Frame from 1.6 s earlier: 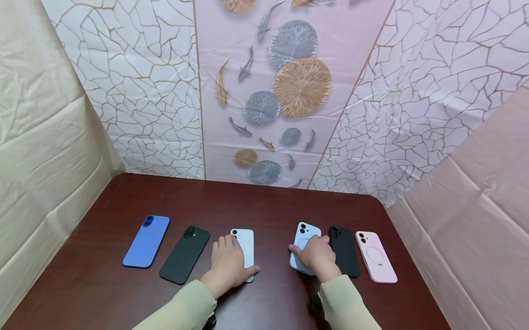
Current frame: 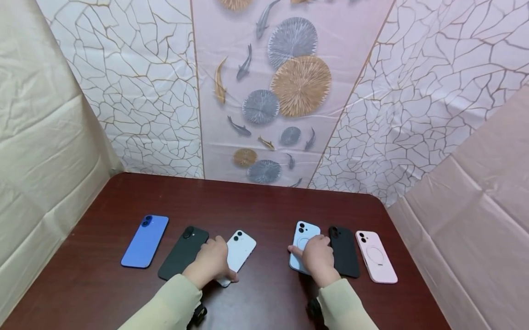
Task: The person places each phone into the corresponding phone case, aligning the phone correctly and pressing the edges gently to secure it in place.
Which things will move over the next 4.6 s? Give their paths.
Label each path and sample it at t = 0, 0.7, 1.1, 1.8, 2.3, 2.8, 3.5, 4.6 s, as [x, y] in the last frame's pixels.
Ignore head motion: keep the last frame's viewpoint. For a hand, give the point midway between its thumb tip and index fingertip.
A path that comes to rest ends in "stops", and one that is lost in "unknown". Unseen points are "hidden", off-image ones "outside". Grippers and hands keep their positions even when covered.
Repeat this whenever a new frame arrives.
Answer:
white phone: [236, 257] [237, 260] [236, 262] [236, 264] [237, 257] [238, 246] [242, 244] [240, 251]
light blue phone case with ring: [304, 246] [301, 242] [301, 242] [299, 242] [284, 240] [262, 242] [261, 244] [253, 248]
left hand: [235, 262] [234, 251] [231, 248] [236, 254] [235, 250] [236, 241] [243, 239] [248, 240]
right hand: [311, 242] [308, 239] [312, 234] [312, 230] [297, 227] [274, 230] [271, 232] [265, 236]

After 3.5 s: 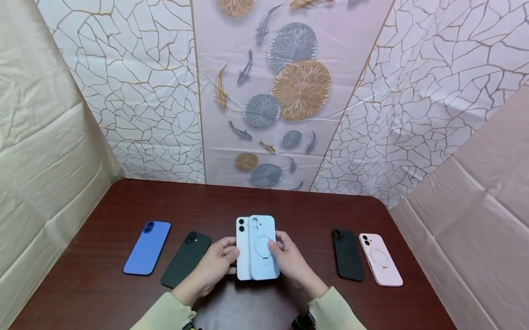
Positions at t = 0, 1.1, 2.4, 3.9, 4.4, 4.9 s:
light blue phone case with ring: [264, 247] [256, 252] [255, 260] [254, 265] stops

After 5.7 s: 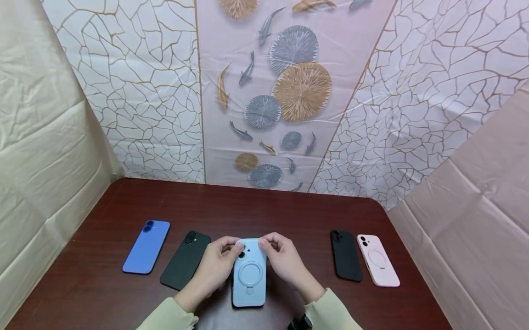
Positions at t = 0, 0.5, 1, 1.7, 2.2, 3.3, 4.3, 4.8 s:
light blue phone case with ring: [250, 272] [250, 273] [253, 269] [252, 260] [254, 261] [262, 253] [255, 241] [250, 237]
left hand: [250, 241] [249, 244] [251, 244] [255, 254] [257, 257] [260, 270] [255, 258] [252, 250]
right hand: [264, 241] [263, 242] [265, 239] [270, 231] [271, 232] [281, 223] [269, 239] [263, 246]

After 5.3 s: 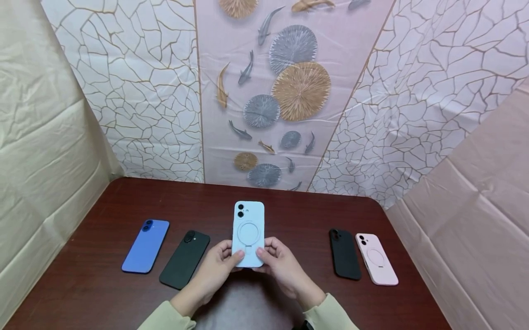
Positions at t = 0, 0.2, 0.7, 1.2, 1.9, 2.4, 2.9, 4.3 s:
light blue phone case with ring: [248, 234] [248, 235] [249, 235] [250, 232] [250, 237] [245, 244] [246, 253] [252, 264]
left hand: [250, 246] [249, 246] [246, 245] [249, 246] [250, 252] [237, 239] [238, 244] [251, 269]
right hand: [262, 246] [261, 246] [262, 247] [264, 243] [263, 246] [259, 255] [264, 248] [266, 257]

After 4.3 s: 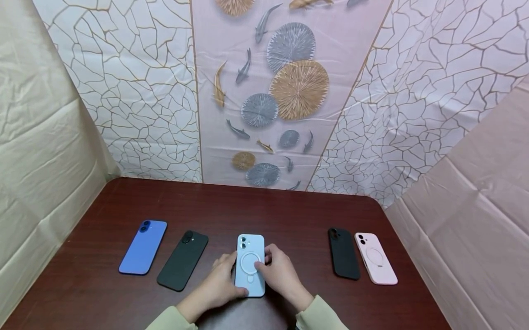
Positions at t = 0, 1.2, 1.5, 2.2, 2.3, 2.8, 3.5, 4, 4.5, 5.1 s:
black phone: [183, 260] [183, 260] [183, 260] [183, 260] [183, 260] [183, 260] [183, 260] [183, 260] [190, 249] [190, 250]
black phone case: [344, 253] [344, 253] [344, 253] [344, 253] [344, 253] [344, 253] [344, 253] [344, 253] [339, 243] [340, 242]
left hand: [249, 269] [248, 272] [249, 273] [250, 273] [249, 272] [249, 273] [229, 251] [205, 248] [200, 249] [201, 250]
right hand: [265, 257] [263, 263] [263, 263] [263, 264] [263, 263] [263, 263] [301, 240] [335, 241] [338, 244] [341, 243]

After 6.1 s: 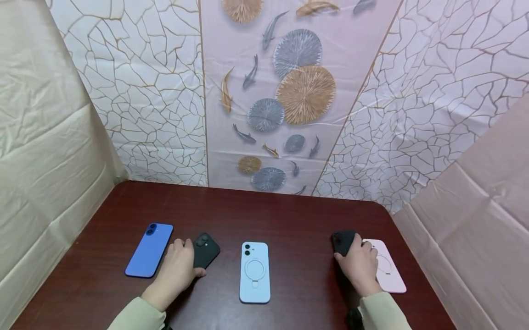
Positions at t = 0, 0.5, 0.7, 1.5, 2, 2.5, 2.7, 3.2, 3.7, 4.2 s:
black phone: [198, 257] [199, 259] [196, 269] [197, 275] [202, 269] [213, 264] [217, 265] [223, 263] [220, 264] [219, 265]
black phone case: [345, 251] [347, 258] [348, 259] [319, 260] [294, 256] [274, 256] [269, 257] [250, 259] [238, 262] [237, 264]
left hand: [204, 255] [204, 257] [203, 252] [201, 259] [206, 255] [214, 251] [218, 251] [224, 251] [228, 250] [228, 249]
right hand: [352, 243] [359, 243] [358, 244] [326, 242] [303, 239] [285, 238] [279, 239] [263, 243] [255, 247] [253, 247]

